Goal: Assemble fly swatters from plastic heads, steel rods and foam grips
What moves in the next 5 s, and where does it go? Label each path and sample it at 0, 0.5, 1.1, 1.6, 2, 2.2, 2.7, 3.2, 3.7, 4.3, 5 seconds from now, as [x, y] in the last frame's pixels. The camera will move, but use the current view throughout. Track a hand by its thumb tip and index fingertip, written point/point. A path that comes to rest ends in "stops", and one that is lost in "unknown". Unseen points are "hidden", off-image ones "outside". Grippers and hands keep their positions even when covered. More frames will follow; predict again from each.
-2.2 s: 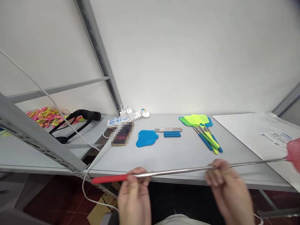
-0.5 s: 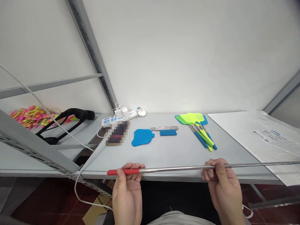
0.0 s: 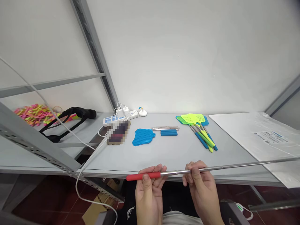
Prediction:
red fly swatter: [227, 166] [213, 167] [219, 172] [206, 164] [191, 163] [197, 162] [200, 167] [235, 151] [206, 121] [195, 118] [192, 117]
left hand: [144, 172]/[150, 168] [119, 166]/[127, 164] [146, 174]/[151, 170] [124, 167]/[132, 164] [110, 165]/[117, 161] [134, 164]/[139, 164] [154, 163]/[158, 162] [175, 163]/[174, 161] [196, 125]/[193, 128] [188, 158]/[185, 157] [173, 139]/[174, 138]
right hand: [192, 167]/[188, 171] [193, 169]/[190, 166] [177, 178]/[176, 175] [224, 160]/[217, 161] [258, 157]/[241, 154] [231, 159]/[220, 152] [208, 164]/[191, 153] [215, 150]/[204, 150] [205, 120]/[203, 120] [200, 123]/[199, 124] unknown

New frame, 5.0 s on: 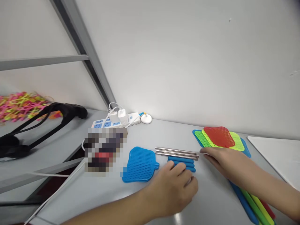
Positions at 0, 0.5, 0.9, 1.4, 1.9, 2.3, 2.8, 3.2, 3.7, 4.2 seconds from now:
telescopic steel rod: [177, 156] [177, 155] [230, 159] [265, 200] [231, 190] [245, 191] outside [241, 189] [214, 182] [189, 174]
blue foam grip: [184, 169] [181, 171] [186, 180] [192, 194] [185, 181] [177, 190] [190, 194] [187, 192] [184, 187] [165, 165]
left hand: [189, 186]/[191, 183] [188, 185]/[188, 179] [196, 202]/[196, 194] [193, 201]/[186, 195] [195, 187]/[186, 182] [190, 187]/[184, 193] [200, 199]/[194, 206] [197, 195]/[192, 203] [196, 189]/[196, 189] [157, 136]/[165, 144]

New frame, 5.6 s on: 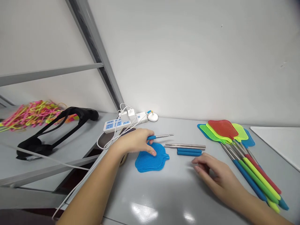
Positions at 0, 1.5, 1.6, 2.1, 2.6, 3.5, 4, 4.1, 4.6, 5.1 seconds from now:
telescopic steel rod: [157, 137] [193, 154] [190, 151] [199, 160] [199, 164] [195, 167] [189, 182] [188, 182] [197, 167] [207, 164]
blue foam grip: [149, 138] hidden hidden [189, 166] [190, 168] [179, 189] [170, 207] [170, 207] [160, 191] hidden
blue plastic swatter head: [151, 158] [228, 142] [238, 134] [248, 137] [246, 138] [231, 144] [223, 147] [226, 149] [270, 130] [296, 125]
left hand: [159, 155]/[150, 146] [196, 157]/[199, 168] [193, 153]/[196, 164] [202, 164]/[203, 172] [203, 167]/[203, 178] [202, 169]/[198, 182] [204, 164]/[206, 183] [206, 165]/[206, 187] [203, 167]/[192, 182] [203, 165]/[193, 181]
right hand: [198, 168]/[194, 166] [229, 142]/[225, 142] [240, 137]/[234, 131] [249, 132]/[246, 125] [248, 134]/[244, 125] [232, 141]/[224, 132] [208, 157]/[207, 168] [201, 159]/[206, 179] [240, 134]/[235, 140] [221, 150]/[212, 158]

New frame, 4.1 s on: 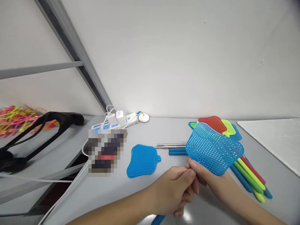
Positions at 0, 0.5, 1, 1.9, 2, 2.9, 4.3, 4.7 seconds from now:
telescopic steel rod: [178, 186] [188, 170] [198, 165] [231, 154] [244, 151] [254, 134] [219, 139] [204, 150]
blue foam grip: [159, 218] [148, 200] hidden hidden hidden [158, 141] [164, 145] [173, 155]
blue plastic swatter head: [214, 149] [253, 128] [275, 122] outside hidden hidden hidden [263, 136]
left hand: [196, 167]/[196, 190] [193, 169]/[183, 186] [193, 167]/[183, 185] [187, 167]/[174, 165] [185, 163]/[171, 159] [166, 142]/[154, 145] [171, 146]/[162, 148] [178, 154]/[169, 156]
right hand: [191, 161]/[196, 181] [227, 132]/[223, 138] [209, 150]/[201, 158] [198, 156]/[191, 161] [211, 148]/[203, 152] unknown

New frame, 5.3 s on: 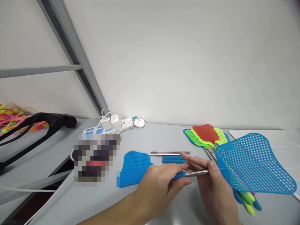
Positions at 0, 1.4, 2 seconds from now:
telescopic steel rod: [192, 174] [221, 149] [215, 153]
blue foam grip: [176, 177] hidden [232, 179]
blue plastic swatter head: [253, 164] [206, 130] [199, 133]
blue foam grip: [174, 161] [174, 161] [186, 176]
left hand: [189, 180]/[189, 170] [170, 165]/[169, 166] [178, 178]/[183, 178]
right hand: [208, 162]/[189, 159] [220, 148]/[216, 141] [198, 151]/[194, 149]

